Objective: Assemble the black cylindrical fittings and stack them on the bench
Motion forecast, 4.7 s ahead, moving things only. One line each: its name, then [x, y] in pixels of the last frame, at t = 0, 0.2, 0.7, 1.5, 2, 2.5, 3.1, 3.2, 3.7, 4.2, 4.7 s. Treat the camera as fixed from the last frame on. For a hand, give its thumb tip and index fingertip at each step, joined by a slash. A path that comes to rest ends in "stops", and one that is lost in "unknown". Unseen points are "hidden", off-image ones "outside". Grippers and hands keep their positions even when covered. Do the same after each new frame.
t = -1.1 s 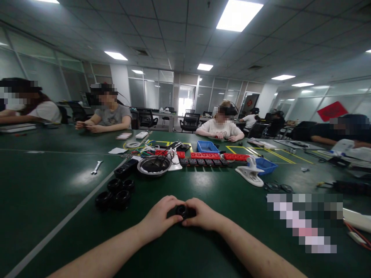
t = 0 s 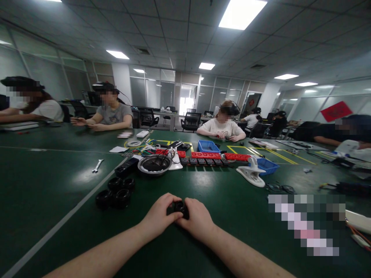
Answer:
left hand: [180, 213]/[183, 204] [179, 214]/[184, 204] [181, 219]/[184, 210] stops
right hand: [177, 218]/[183, 210] [179, 224]/[179, 208] [178, 224]/[186, 214] [179, 224]/[186, 214] [184, 228]/[184, 218] [177, 230]/[182, 210] [178, 222]/[185, 215] [177, 225]/[183, 210] [181, 226]/[185, 214] [184, 227]/[184, 217] [178, 227]/[183, 211]

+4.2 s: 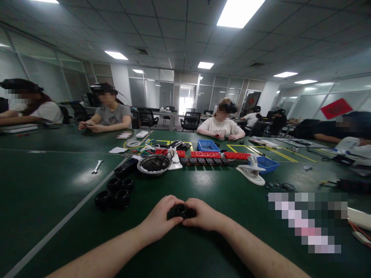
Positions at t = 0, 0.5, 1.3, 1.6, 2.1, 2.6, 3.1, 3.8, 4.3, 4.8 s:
right hand: [183, 227]/[183, 216] [177, 227]/[183, 211] [180, 220]/[184, 211] [184, 229]/[182, 216] [181, 227]/[184, 215] [186, 225]/[184, 219] [178, 223]/[182, 211] [176, 225]/[184, 213] [186, 228]/[185, 219] [177, 229]/[180, 206]

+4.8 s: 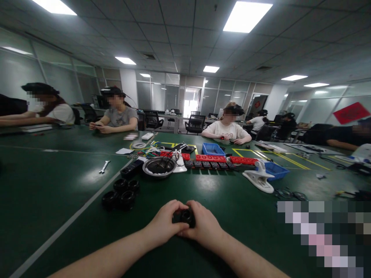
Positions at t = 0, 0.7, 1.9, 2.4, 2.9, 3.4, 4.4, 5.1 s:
right hand: [181, 235]/[185, 210] [182, 231]/[189, 220] [190, 232]/[188, 221] [182, 231]/[187, 217] [183, 232]/[191, 222] [190, 232]/[186, 221] [187, 234]/[189, 223] [190, 232]/[189, 223]

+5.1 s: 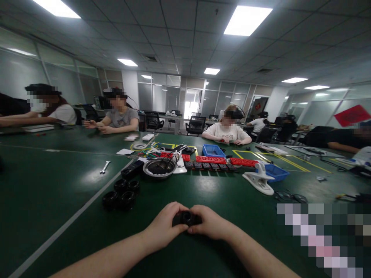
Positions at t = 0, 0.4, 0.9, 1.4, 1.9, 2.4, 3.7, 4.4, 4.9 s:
right hand: [190, 233]/[189, 224] [181, 231]/[189, 221] [190, 234]/[189, 225] [183, 233]/[187, 217] [185, 235]/[190, 221] [187, 235]/[185, 221] [183, 230]/[189, 220] [183, 233]/[191, 222] [189, 232]/[190, 224]

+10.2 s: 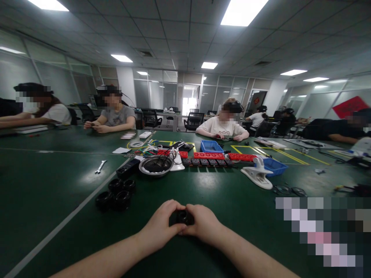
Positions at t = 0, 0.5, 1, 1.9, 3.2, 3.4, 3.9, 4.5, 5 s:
right hand: [180, 234]/[185, 219] [182, 238]/[181, 216] [181, 232]/[185, 217] [178, 231]/[185, 217] [185, 233]/[182, 218] [181, 229]/[186, 216] [187, 236]/[182, 222] [180, 233]/[180, 212] [179, 235]/[185, 216]

